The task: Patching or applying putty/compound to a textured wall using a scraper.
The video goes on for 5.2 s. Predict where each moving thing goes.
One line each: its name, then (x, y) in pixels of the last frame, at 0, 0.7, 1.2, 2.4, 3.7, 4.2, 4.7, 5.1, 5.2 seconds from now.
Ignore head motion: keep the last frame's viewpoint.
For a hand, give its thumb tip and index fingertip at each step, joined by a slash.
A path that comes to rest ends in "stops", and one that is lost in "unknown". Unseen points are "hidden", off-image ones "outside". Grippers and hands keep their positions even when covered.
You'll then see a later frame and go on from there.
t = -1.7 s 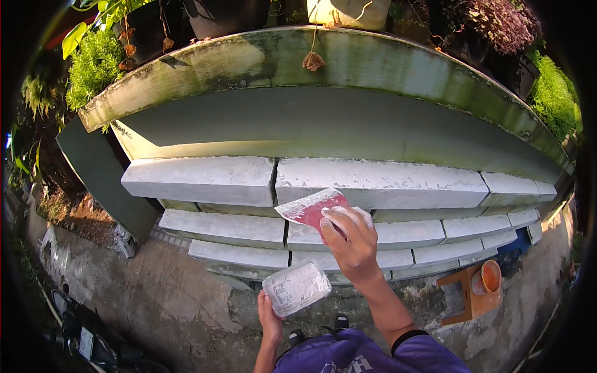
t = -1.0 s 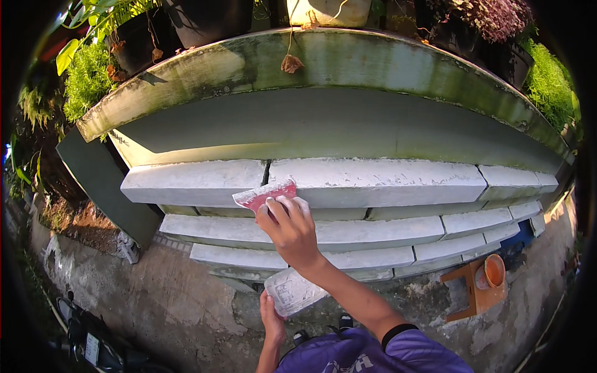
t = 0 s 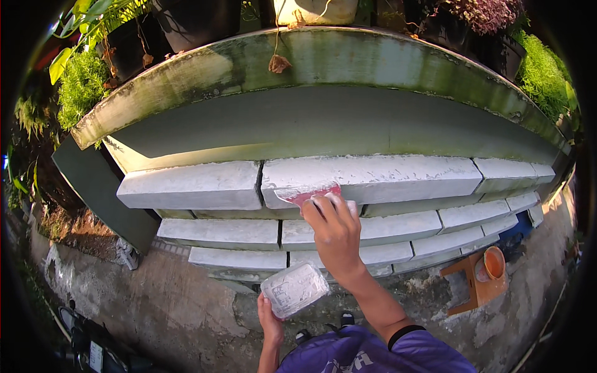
red putty scraper: (312, 197) (291, 191) (275, 194) (309, 193) (296, 249) (338, 270) (348, 271) (443, 215) (452, 203)
clear plastic tub of putty: (295, 289) (295, 290) (293, 292) (307, 288) (298, 284) (320, 272) (336, 272) (337, 278) (338, 279)
left hand: (264, 298)/(269, 290) (264, 299)/(268, 289) (262, 301)/(266, 292) (274, 294)/(278, 286) (268, 294)/(270, 284) (289, 282)/(287, 269) (310, 280)/(308, 268) (304, 284)/(306, 274) (305, 284)/(306, 275)
right hand: (306, 216)/(305, 211) (284, 208)/(285, 199) (274, 210)/(277, 201) (308, 218)/(309, 206) (313, 258)/(310, 248) (352, 278)/(350, 270) (359, 269)/(358, 266) (445, 227)/(450, 219) (458, 215)/(465, 208)

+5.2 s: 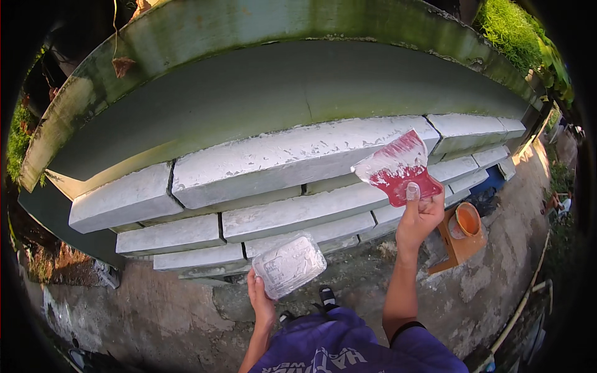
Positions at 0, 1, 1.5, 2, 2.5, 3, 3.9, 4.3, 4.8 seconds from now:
red putty scraper: (401, 172) (379, 168) (353, 172) (381, 149) (381, 153) (377, 146) (317, 228) (310, 246) (343, 246)
clear plastic tub of putty: (289, 266) (295, 261) (292, 261) (290, 262) (289, 262) (294, 261) (296, 247) (296, 253) (305, 264)
left hand: (254, 277)/(255, 266) (262, 273)/(261, 262) (260, 273)/(260, 263) (258, 274)/(258, 265) (259, 274)/(259, 264) (262, 272)/(263, 263) (262, 261)/(261, 247) (267, 268)/(259, 252) (272, 276)/(269, 260)
right hand: (410, 185)/(420, 175) (403, 178)/(402, 173) (373, 189)/(370, 180) (394, 167)/(394, 157) (401, 175)/(399, 162) (393, 169)/(391, 157) (334, 236)/(333, 227) (330, 251)/(328, 243) (355, 249)/(358, 244)

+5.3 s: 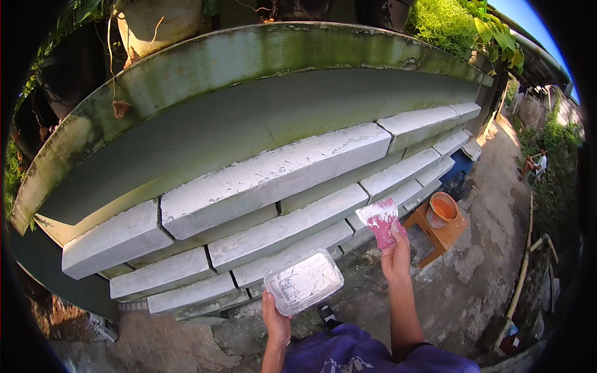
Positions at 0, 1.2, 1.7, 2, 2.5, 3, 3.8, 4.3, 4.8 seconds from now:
red putty scraper: (382, 221) (346, 152) (351, 151) (347, 160) (354, 144) (364, 140) (346, 152) (356, 139) (348, 147)
clear plastic tub of putty: (304, 282) (275, 284) (276, 288) (277, 289) (282, 290) (288, 289) stops
left hand: (266, 294)/(273, 284) (245, 304)/(249, 293) (246, 305)/(252, 294) (247, 306)/(253, 295) (250, 306)/(258, 295) (255, 304)/(264, 293) stops
right hand: (396, 225)/(393, 219) (363, 156)/(353, 149) (370, 156)/(357, 147) (373, 165)/(361, 155) (375, 158)/(365, 147) (373, 151)/(362, 142) (353, 169)/(343, 159) (370, 151)/(359, 142) (361, 162)/(345, 154)

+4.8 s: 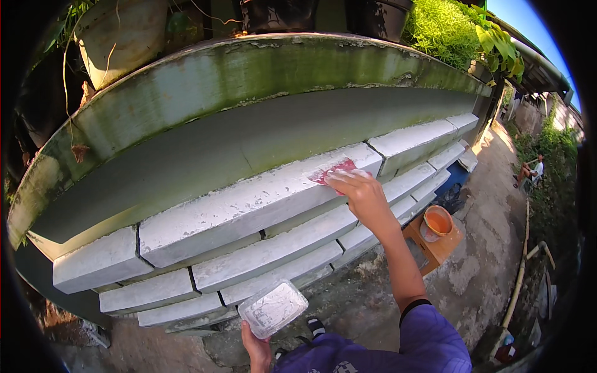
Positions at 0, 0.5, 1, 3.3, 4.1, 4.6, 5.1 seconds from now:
red putty scraper: (336, 173) (343, 177) (366, 174) (399, 180) (338, 284) (347, 309) (334, 284)
clear plastic tub of putty: (273, 309) (272, 310) (272, 310) (280, 303) (313, 303) (327, 316) (327, 283)
left hand: (241, 323)/(249, 312) (240, 323)/(249, 313) (243, 322)/(253, 313) (259, 323)/(263, 313) (286, 320)/(282, 307) (304, 335)/(291, 319) (310, 310)/(294, 300)
right hand: (350, 189)/(332, 180) (355, 193)/(338, 183) (379, 192)/(361, 180) (404, 200)/(398, 192) (356, 283)/(355, 271) (359, 307)/(358, 296) (349, 278)/(347, 266)

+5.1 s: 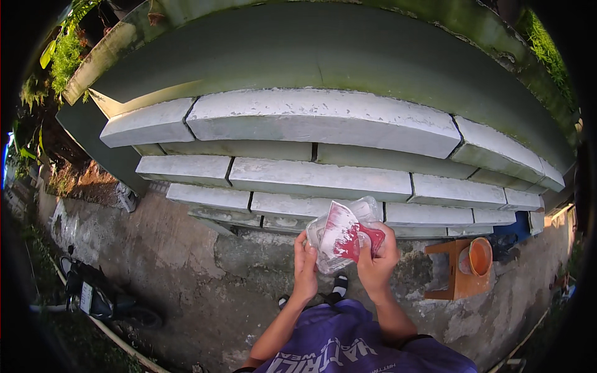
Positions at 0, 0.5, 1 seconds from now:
clear plastic tub of putty: (343, 233) (359, 217) (352, 220)
left hand: (310, 248)/(305, 231) (323, 231)/(322, 218) (312, 228)/(316, 215)

